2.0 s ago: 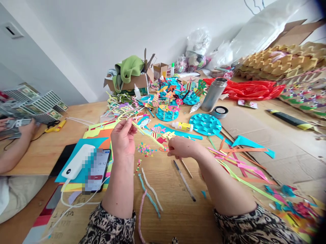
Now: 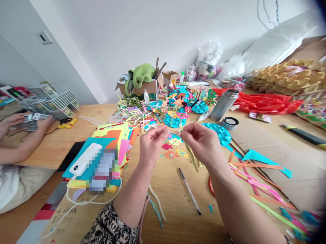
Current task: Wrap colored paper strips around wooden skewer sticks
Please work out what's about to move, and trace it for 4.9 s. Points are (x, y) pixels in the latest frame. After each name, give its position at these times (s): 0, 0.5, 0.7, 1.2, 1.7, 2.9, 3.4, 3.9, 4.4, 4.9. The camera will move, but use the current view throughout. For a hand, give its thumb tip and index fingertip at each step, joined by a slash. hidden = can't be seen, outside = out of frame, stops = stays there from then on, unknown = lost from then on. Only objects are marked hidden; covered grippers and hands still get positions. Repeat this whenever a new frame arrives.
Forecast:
yellow-green strip: (189, 148) (193, 142) (201, 142) (189, 152) (181, 136) (203, 163) stops
wooden skewer stick: (171, 129) (172, 127) (179, 126) (164, 138) (174, 134) (159, 142) (160, 142) (159, 143) (156, 147) (157, 146)
left hand: (169, 131)/(167, 128) (157, 125)/(156, 124) (163, 128)/(164, 128) (176, 138)/(181, 137) (174, 137)/(176, 128) (177, 140)/(179, 133) (177, 139)/(179, 133) (176, 139)/(178, 132) (172, 138)/(182, 130) (172, 139)/(184, 130)
right hand: (182, 133)/(183, 136) (188, 127)/(188, 129) (196, 124)/(196, 127) (181, 139)/(180, 142) (180, 138)/(181, 140) (178, 135)/(181, 139) (178, 134)/(180, 139) (178, 135)/(180, 138) (179, 132)/(180, 140) (178, 132)/(182, 138)

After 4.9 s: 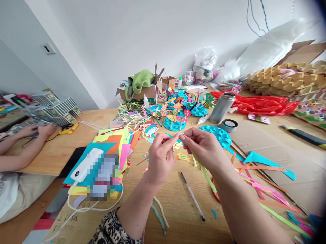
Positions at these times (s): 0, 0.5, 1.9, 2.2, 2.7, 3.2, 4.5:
yellow-green strip: (203, 169) (201, 168) (177, 141) (176, 141) (197, 170) (181, 167) (177, 123)
wooden skewer stick: (158, 150) (158, 150) (158, 150) (158, 150) (157, 153) (154, 156) (156, 157)
left hand: (172, 143)/(183, 133) (174, 143)/(183, 134) (174, 140)/(172, 140) (173, 141)/(171, 140) (172, 140)/(171, 140) (171, 139)/(173, 141) (186, 149)/(181, 151)
right hand: (177, 136)/(182, 142) (178, 137)/(182, 142) (175, 143)/(176, 147) (175, 142)/(177, 148) (175, 143)/(177, 150) (174, 141)/(179, 153) (177, 143)/(182, 147)

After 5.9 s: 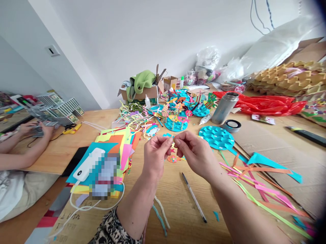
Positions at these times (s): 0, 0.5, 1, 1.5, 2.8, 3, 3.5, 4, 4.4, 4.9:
yellow-green strip: (173, 141) (172, 141) (175, 144) (181, 148) (171, 141) (171, 140) (179, 147) (178, 150) (176, 146) (164, 139)
wooden skewer stick: hidden hidden (173, 163) hidden (204, 139) (196, 134) (186, 147) (183, 154) (181, 149) (198, 138)
left hand: (174, 138)/(169, 143) (172, 137)/(172, 136) (169, 136)/(168, 137) (179, 149)/(178, 148) (171, 136)/(170, 141) (167, 136)/(168, 138) (175, 146)/(179, 145) (176, 145)/(172, 151) (170, 141)/(169, 145) (162, 134)/(161, 139)
right hand: (175, 140)/(173, 145) (171, 145)/(170, 143) (170, 147)/(174, 152) (187, 152)/(190, 160) (177, 141)/(176, 147) (176, 140)/(174, 148) (182, 147)/(183, 154) (180, 147)/(180, 152) (180, 143)/(180, 147) (170, 142)/(169, 144)

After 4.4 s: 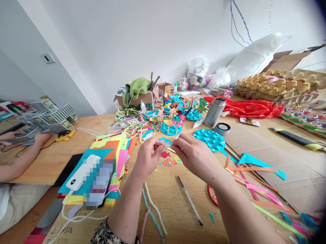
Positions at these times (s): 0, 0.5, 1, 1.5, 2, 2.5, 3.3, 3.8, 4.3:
yellow-green strip: (170, 149) (159, 143) (161, 144) (163, 143) (163, 144) (167, 143) (166, 146) stops
wooden skewer stick: (174, 152) (189, 141) (204, 137) (203, 144) (201, 139) (192, 131) (192, 133) (194, 130) (194, 131)
left hand: (164, 144)/(163, 149) (156, 138)/(155, 143) (160, 140)/(157, 145) (163, 141)/(162, 147) (161, 140)/(161, 148) (166, 145)/(170, 142) (165, 144)/(164, 151) (168, 147)/(168, 140) (166, 146)/(170, 148)
right hand: (173, 146)/(173, 150) (164, 146)/(163, 148) (163, 144)/(160, 147) (163, 146)/(167, 151) (163, 145)/(162, 145) (167, 144)/(166, 148) (167, 146)/(165, 150) (166, 144)/(168, 149) (168, 146)/(167, 147)

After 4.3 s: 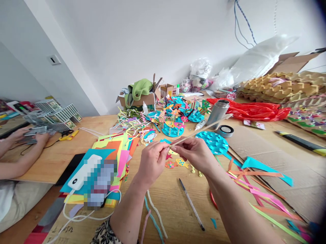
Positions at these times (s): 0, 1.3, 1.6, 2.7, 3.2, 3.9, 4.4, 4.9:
wooden skewer stick: (197, 133) (199, 129) (199, 129) (200, 125) (199, 125) (194, 127) (190, 129) (184, 126)
left hand: (168, 148)/(171, 149) (170, 149)/(173, 150) (170, 148)/(173, 152) (172, 149)/(175, 147) (171, 149)/(174, 151) (167, 147)/(170, 149) (168, 148)/(172, 150) (163, 146)/(165, 147)
right hand: (170, 147)/(168, 148) (173, 147)/(172, 149) (173, 147)/(173, 151) (173, 145)/(176, 150) (174, 148)/(175, 152) (174, 147)/(173, 152) (171, 146)/(173, 153) (169, 146)/(169, 151)

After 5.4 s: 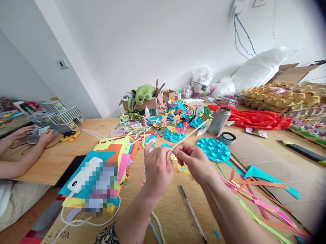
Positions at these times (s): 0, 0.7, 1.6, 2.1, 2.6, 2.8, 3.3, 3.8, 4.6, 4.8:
wooden skewer stick: (190, 135) (188, 133) (191, 132) (195, 135) (185, 136) (186, 137) (189, 133) (192, 132) (195, 129) (197, 132)
left hand: (168, 153)/(173, 153) (171, 151)/(171, 154) (172, 153)/(172, 157) (170, 152)/(174, 152) (168, 153)/(172, 154) (167, 152)/(170, 155) (170, 150)/(169, 154) (170, 150)/(168, 153) (178, 155)/(176, 149) (172, 153)/(174, 151)

